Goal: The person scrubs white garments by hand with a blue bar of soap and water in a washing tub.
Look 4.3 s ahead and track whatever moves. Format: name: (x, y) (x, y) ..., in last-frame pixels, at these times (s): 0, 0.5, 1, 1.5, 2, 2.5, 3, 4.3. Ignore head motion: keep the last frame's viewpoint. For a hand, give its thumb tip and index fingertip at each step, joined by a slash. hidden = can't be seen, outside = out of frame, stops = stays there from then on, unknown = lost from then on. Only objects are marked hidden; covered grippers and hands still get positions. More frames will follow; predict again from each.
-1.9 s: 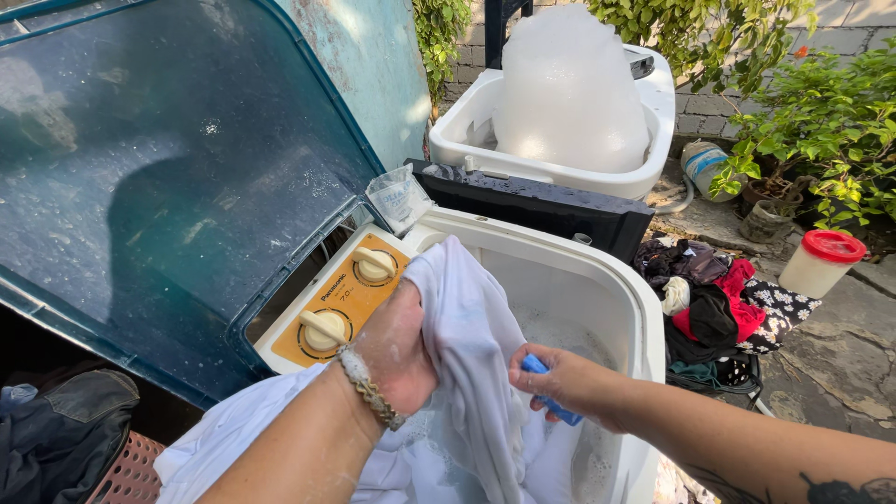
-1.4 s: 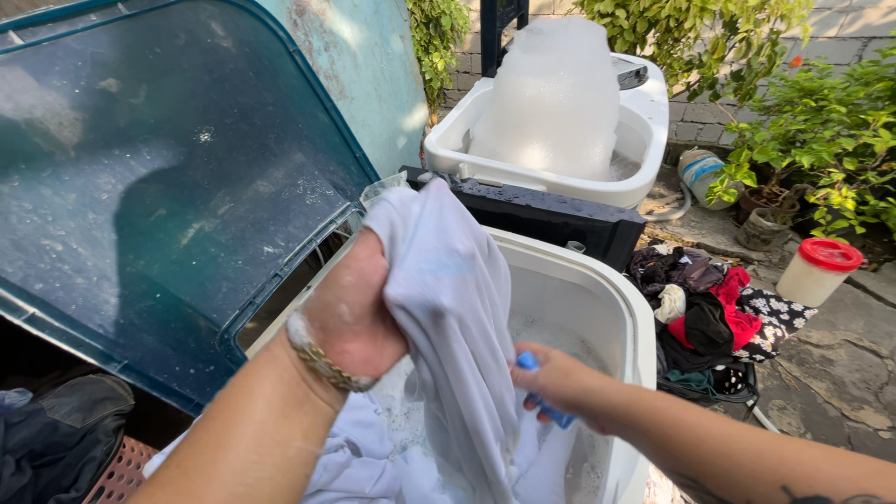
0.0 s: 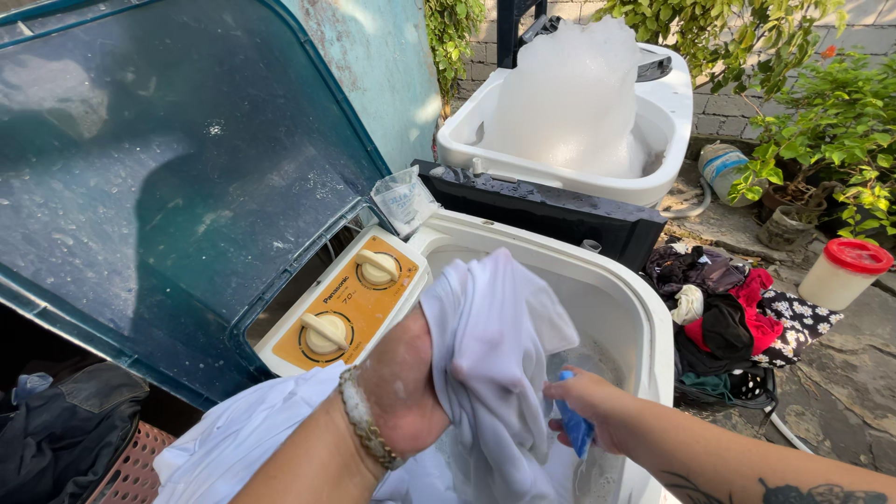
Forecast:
wet white garment: (493, 350) (466, 365) (478, 389) (480, 367) (469, 387) (455, 292) (488, 378) (493, 414)
blue bar of soap: (573, 414) (661, 328) (648, 284) (692, 280) (652, 320) (688, 234) (533, 305) (472, 302)
left hand: (459, 276)/(514, 298) (361, 289)/(430, 297) (387, 311)/(449, 333) (355, 304)/(421, 307) (374, 309)/(444, 332) (358, 255)/(404, 250) (473, 298)/(504, 305) (459, 273)/(498, 277)
right hand: (541, 384)/(538, 383) (617, 285)/(620, 296) (601, 233)/(597, 242) (647, 228)/(640, 241) (605, 279)/(602, 295) (675, 169)/(643, 175) (521, 294)/(507, 317) (468, 306)/(457, 282)

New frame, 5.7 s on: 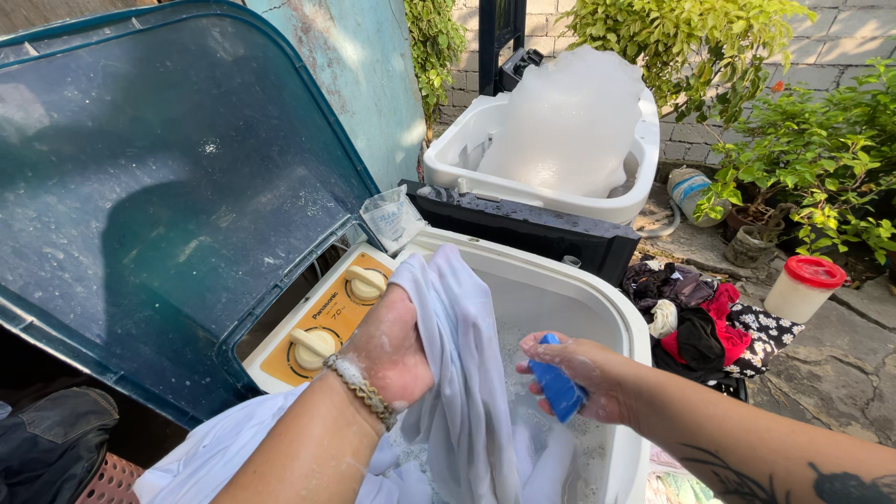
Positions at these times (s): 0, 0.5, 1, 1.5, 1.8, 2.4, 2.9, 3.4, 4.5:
wet white garment: (462, 364) (473, 355) (484, 301) (448, 367) (447, 392) (477, 351) (463, 349) (490, 342) (459, 373)
blue bar of soap: (557, 381) (531, 334) (517, 234) (592, 326) (567, 363) (547, 321) (614, 246) (580, 233) hidden
left hand: (425, 256)/(464, 269) (438, 234)/(468, 250) (444, 201)/(467, 210) (448, 267)/(446, 274) (431, 315)/(444, 308) (427, 249)/(484, 269) (407, 315)/(432, 321) (428, 291)/(469, 323) (461, 264)/(483, 271)
right hand: (523, 348)/(522, 348) (473, 316)/(473, 310) (429, 218)/(416, 181) (575, 279)/(560, 298) (559, 325)/(545, 336) (521, 280)/(494, 286) (579, 209)/(579, 207) (545, 192)/(556, 191) (490, 289)/(468, 286)

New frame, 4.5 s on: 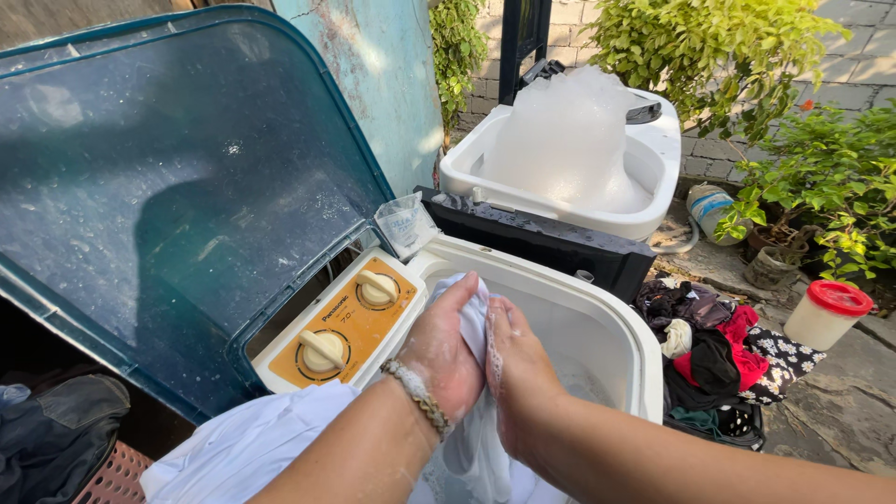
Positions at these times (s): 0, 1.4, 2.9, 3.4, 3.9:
wet white garment: (473, 385) (523, 382) (505, 378) (514, 389) (521, 369)
left hand: (479, 275)/(502, 283) (546, 289)/(569, 302) (491, 279)/(522, 293) (519, 307)/(527, 311) (523, 322)/(526, 330)
right hand: (507, 302)/(485, 297) (560, 298)/(519, 310) (546, 279)/(525, 290) (533, 298)/(510, 306) (549, 303)/(533, 313)

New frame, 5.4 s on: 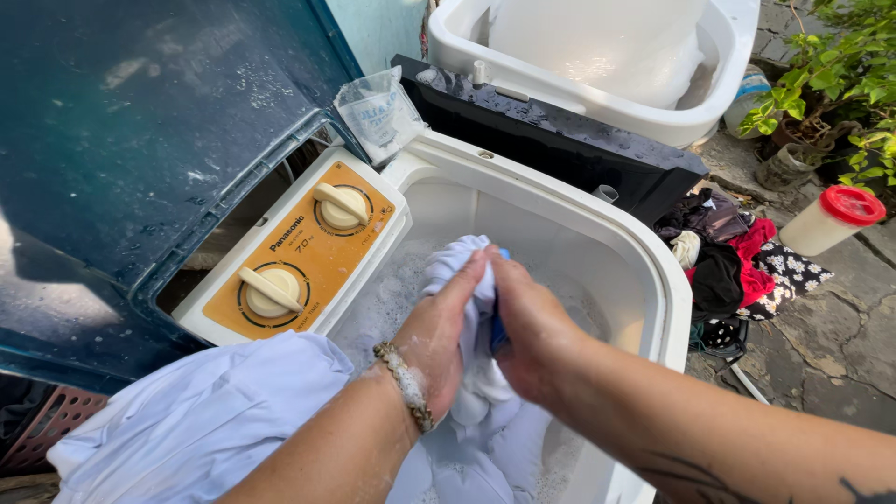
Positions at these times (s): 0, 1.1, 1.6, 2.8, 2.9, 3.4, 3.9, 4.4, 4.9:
wet white garment: (472, 322) (481, 323) (461, 315) (511, 311) (512, 297) (495, 278) (484, 313) (482, 281) (443, 330)
blue bar of soap: (500, 308) hidden (503, 297) (611, 314) (609, 308) (613, 358) (750, 314) outside (616, 266)
left hand: (481, 252)/(513, 251) (439, 251)/(474, 259) (465, 283)/(472, 281) (440, 209)/(488, 209) (439, 200)/(490, 195) (387, 158)/(454, 143) (311, 191)/(390, 183) (221, 192)/(358, 210) (337, 250)/(428, 254)
right hand: (504, 249)/(474, 261) (481, 282)/(450, 299) (481, 284)/(471, 293) (563, 260)/(531, 293) (568, 273)/(537, 295) (596, 283)/(544, 323) (699, 249)/(663, 265) outside (606, 210)/(580, 227)

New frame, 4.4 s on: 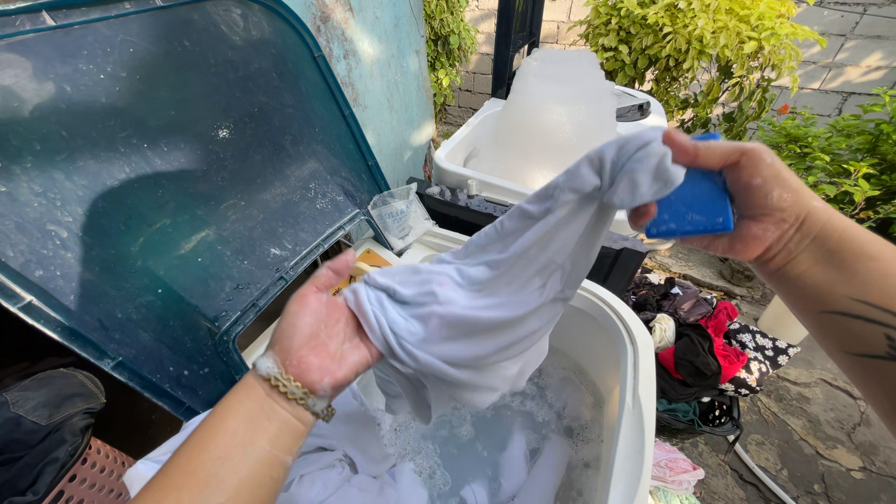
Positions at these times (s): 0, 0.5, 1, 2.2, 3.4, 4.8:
wet white garment: (490, 301) (463, 357) (491, 415) (476, 452) (474, 326) (463, 328)
blue bar of soap: (692, 199) (579, 313) hidden (478, 350) (565, 253) (556, 323)
left hand: (345, 256)/(416, 267) (401, 292)/(455, 297) (468, 347)/(502, 348) (461, 328)/(509, 354) (431, 250)/(484, 249) (419, 227)/(465, 233)
right hand: (674, 134)/(644, 147) (566, 276)/(551, 289) (491, 339)/(467, 352) (473, 343)/(467, 344) (526, 193)/(521, 205) (523, 293)/(523, 297)

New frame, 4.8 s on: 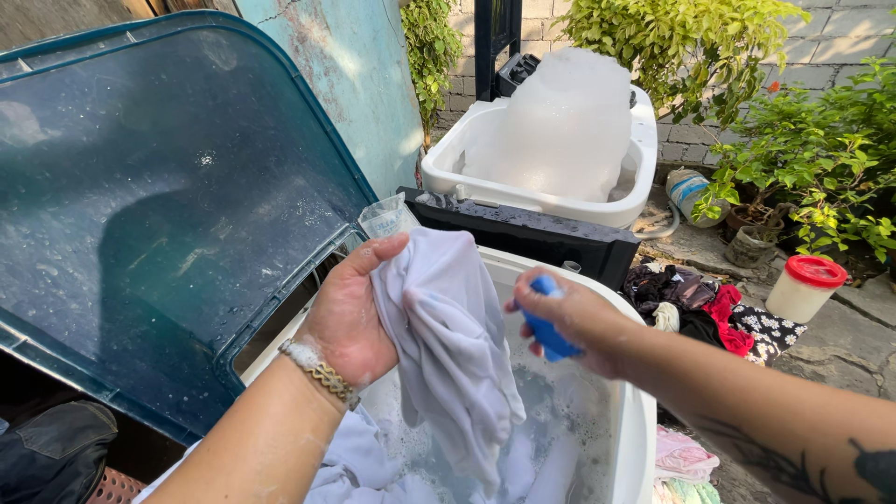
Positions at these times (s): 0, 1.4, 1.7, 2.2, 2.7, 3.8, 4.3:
wet white garment: (451, 336) (482, 382) (474, 398) (484, 356) (457, 386) (462, 359) (461, 405)
blue bar of soap: (549, 322) (580, 335) (467, 300) (468, 295) (470, 289) (481, 310) (468, 295)
left hand: (398, 239)/(446, 241) (472, 311)/(498, 318) (451, 297)/(486, 288) (435, 264)/(488, 260) (436, 260)/(479, 283) (455, 267)/(494, 275) (441, 286)/(482, 297)
right hand: (513, 294)/(515, 298) (548, 299)/(543, 298) (474, 293)/(467, 290) (502, 319)/(482, 323) (457, 279)/(451, 289) (479, 270)/(452, 283) (462, 283)/(458, 274)

